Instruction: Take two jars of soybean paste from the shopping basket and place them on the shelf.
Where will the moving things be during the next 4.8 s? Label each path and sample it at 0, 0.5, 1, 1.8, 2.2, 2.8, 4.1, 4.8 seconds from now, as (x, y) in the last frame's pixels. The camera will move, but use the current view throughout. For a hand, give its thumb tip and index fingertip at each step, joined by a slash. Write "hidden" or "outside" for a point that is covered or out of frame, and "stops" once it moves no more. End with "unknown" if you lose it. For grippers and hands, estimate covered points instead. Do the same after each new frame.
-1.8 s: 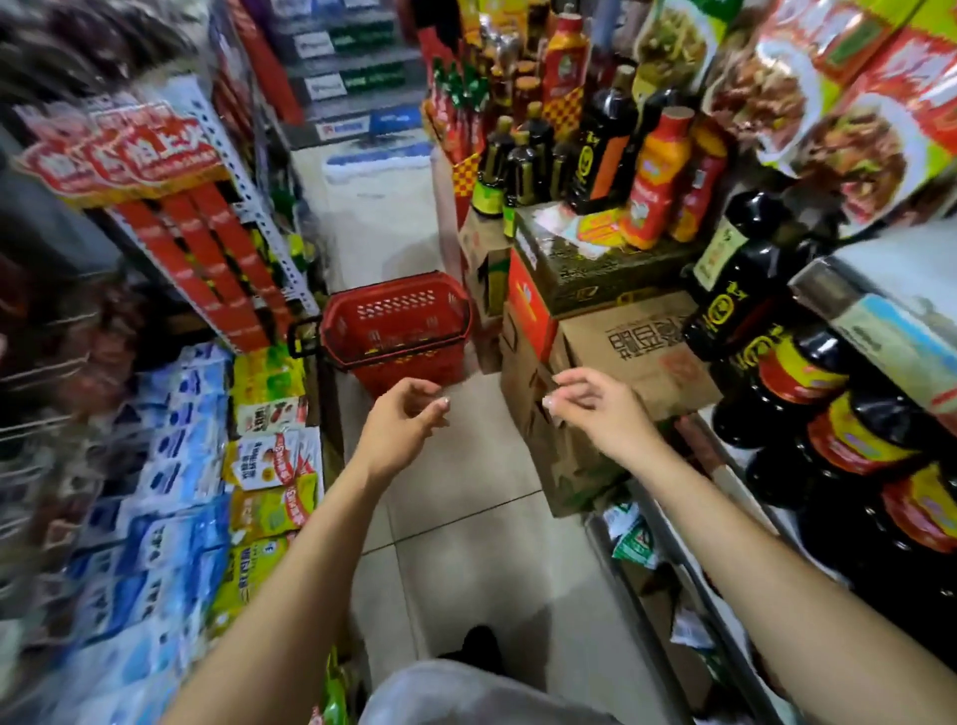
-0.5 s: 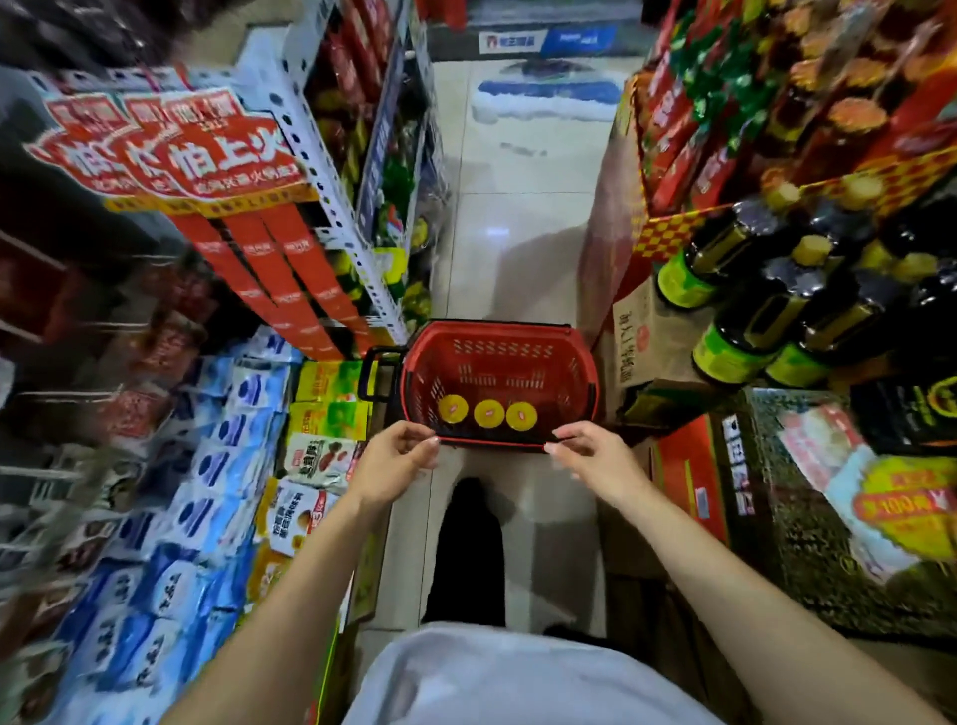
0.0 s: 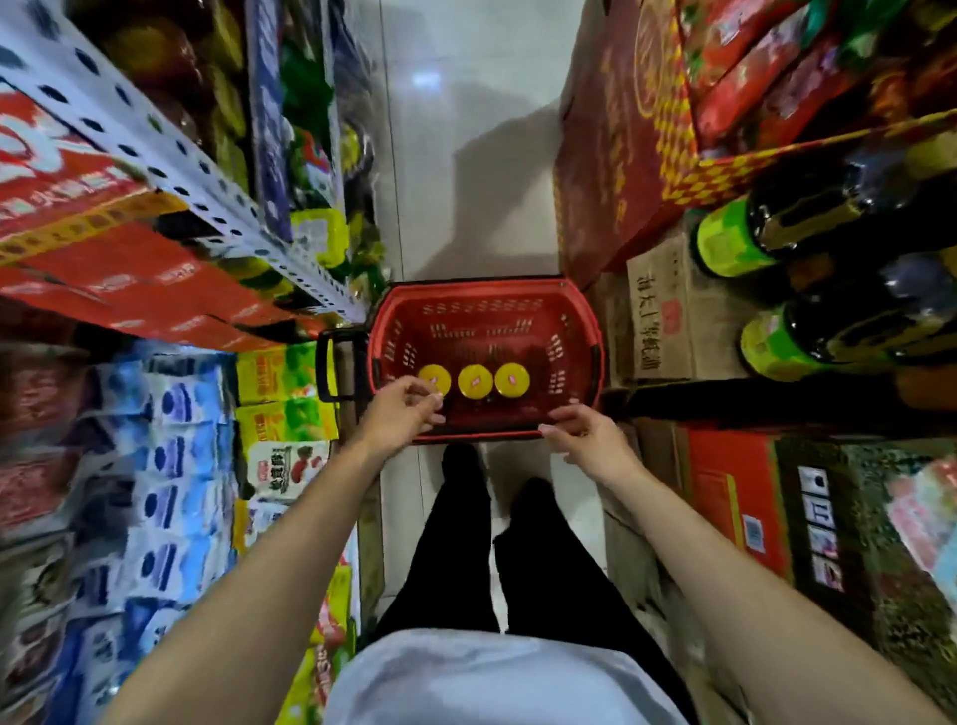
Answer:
soybean paste jar with yellow lid: (476, 381) (476, 381) (476, 381) (478, 378) (477, 380) (475, 350) (561, 332) (696, 420)
soybean paste jar with yellow lid: (511, 380) (511, 380) (511, 380) (508, 380) (511, 381) (530, 355) (733, 383) (831, 577)
left hand: (437, 394)/(435, 395) (464, 372)/(460, 371) (480, 372)/(461, 365) (491, 395)/(469, 365) (489, 399)/(469, 368) (490, 372)/(459, 335) (588, 393)/(547, 240) (675, 485)/(731, 322)
right hand: (538, 428)/(547, 424) (518, 386)/(525, 381) (508, 371)/(519, 363) (491, 369)/(518, 366) (496, 371)/(519, 366) (521, 352)/(544, 341) (730, 390)/(769, 324) (836, 583)/(946, 572)

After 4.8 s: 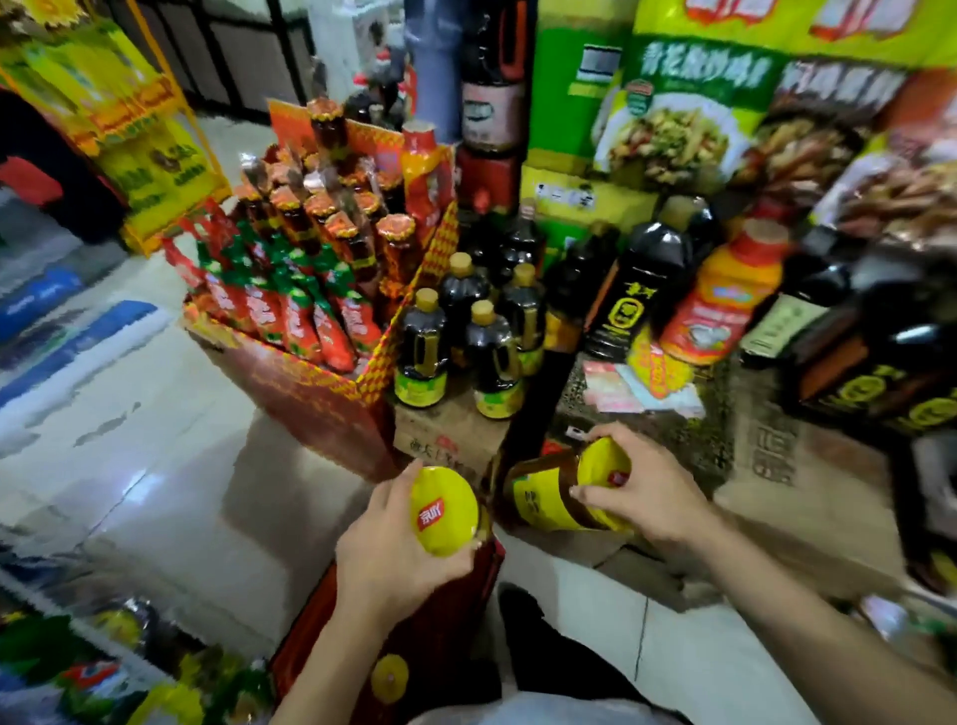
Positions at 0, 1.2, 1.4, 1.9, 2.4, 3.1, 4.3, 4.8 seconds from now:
soybean paste jar with yellow lid: (450, 513) outside outside outside outside outside outside outside
soybean paste jar with yellow lid: (568, 490) outside outside outside outside outside outside outside
left hand: (475, 550)/(417, 458) outside outside outside outside outside outside outside
right hand: (568, 492)/(580, 440) outside outside outside outside outside outside outside

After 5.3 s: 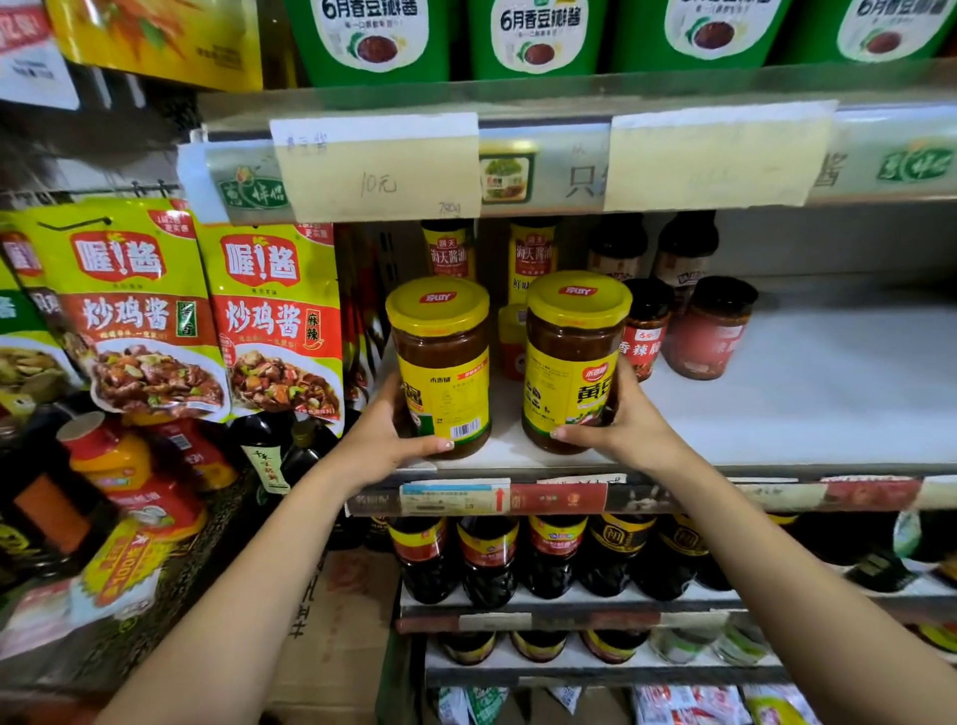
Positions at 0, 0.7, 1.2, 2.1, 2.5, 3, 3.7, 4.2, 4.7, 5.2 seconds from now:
left hand: (452, 446)/(435, 371) (458, 433)/(399, 364) (470, 439)/(417, 370) (463, 442)/(420, 374) (466, 443)/(419, 374) (472, 444)/(417, 377) (472, 446)/(415, 379) (472, 444)/(415, 377) (476, 443)/(416, 377) (457, 446)/(417, 392)
right hand: (553, 436)/(581, 349) (553, 433)/(582, 347) (551, 433)/(582, 347) (556, 442)/(590, 348) (537, 440)/(590, 348) (534, 440)/(593, 345) (554, 438)/(608, 348) (560, 439)/(605, 351) (557, 443)/(600, 349) (581, 439)/(638, 356)

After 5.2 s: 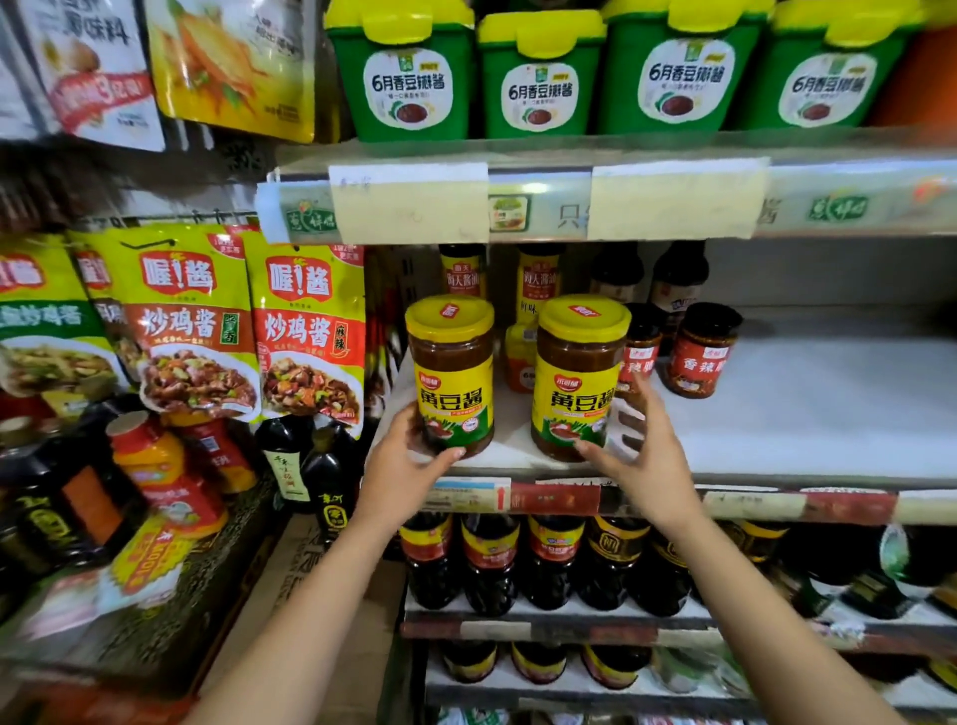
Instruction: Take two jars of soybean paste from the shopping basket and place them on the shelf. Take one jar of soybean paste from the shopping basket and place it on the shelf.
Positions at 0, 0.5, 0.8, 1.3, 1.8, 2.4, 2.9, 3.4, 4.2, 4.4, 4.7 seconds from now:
left hand: (463, 447)/(429, 398) (443, 598)/(422, 579) outside outside outside outside outside outside outside outside outside
right hand: (575, 443)/(628, 370) (566, 578)/(574, 513) (429, 711)/(427, 634) outside outside outside outside outside outside outside outside

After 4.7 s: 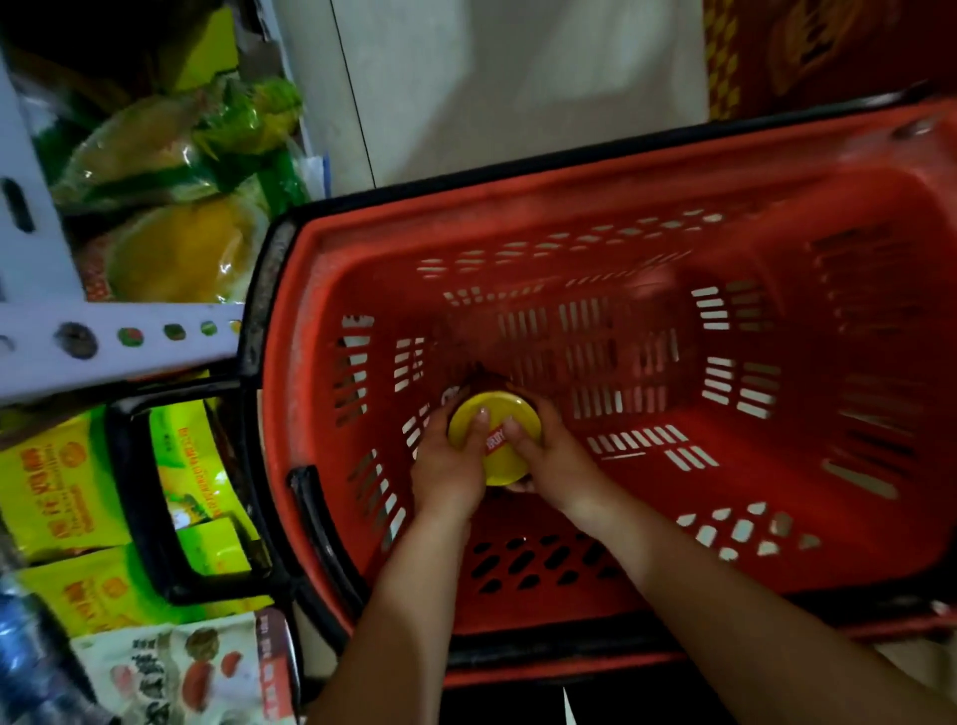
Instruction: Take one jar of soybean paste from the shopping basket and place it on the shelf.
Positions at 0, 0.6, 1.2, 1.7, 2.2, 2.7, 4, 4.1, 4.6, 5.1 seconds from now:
soybean paste jar with yellow lid: (493, 432) outside hidden hidden hidden hidden hidden hidden hidden hidden
left hand: (479, 406)/(461, 393) (751, 656)/(604, 501) unknown
right hand: (501, 415)/(505, 386) (786, 687)/(817, 591) unknown

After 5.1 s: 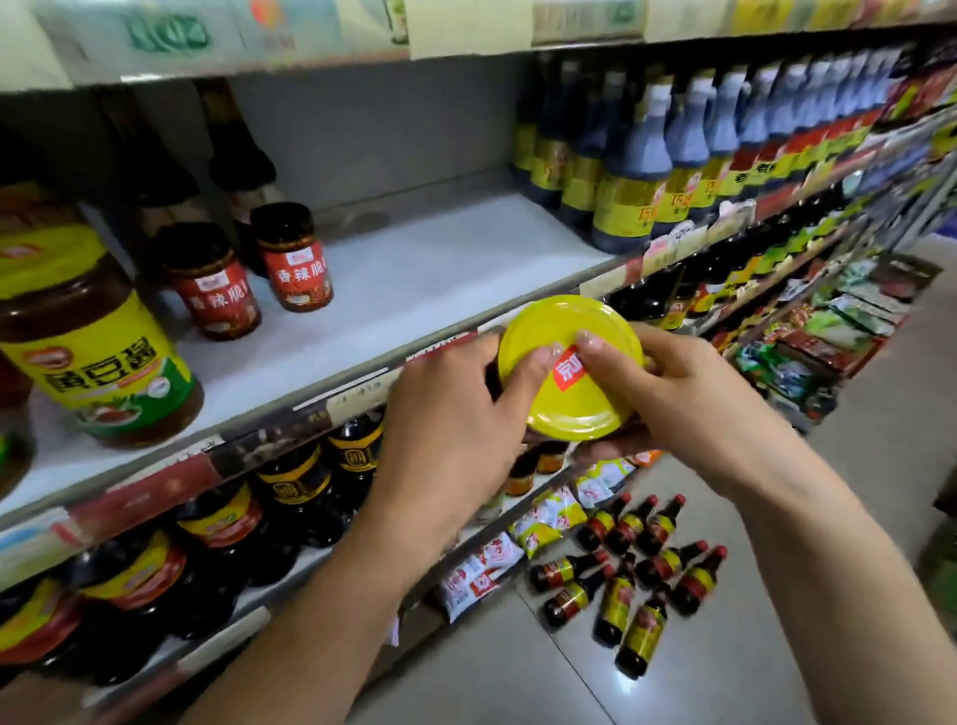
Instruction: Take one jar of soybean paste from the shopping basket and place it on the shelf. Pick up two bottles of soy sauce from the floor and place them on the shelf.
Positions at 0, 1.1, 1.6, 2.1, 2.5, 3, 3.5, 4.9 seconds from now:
soybean paste jar with yellow lid: (568, 371) (321, 267) (313, 275) (308, 280) (291, 285) (280, 287) (281, 287) hidden
left hand: (555, 337)/(527, 365) (268, 177)/(258, 239) (240, 180)/(245, 233) (340, 355)/(264, 281) (322, 359)/(242, 283) (313, 362)/(232, 287) (316, 362)/(237, 290) (713, 477)/(722, 466)
right hand: (586, 344)/(561, 355) (288, 185)/(313, 227) (279, 173)/(302, 225) (339, 339)/(322, 282) (319, 342)/(307, 286) (310, 348)/(296, 290) (308, 347)/(291, 292) (802, 516)/(803, 506)

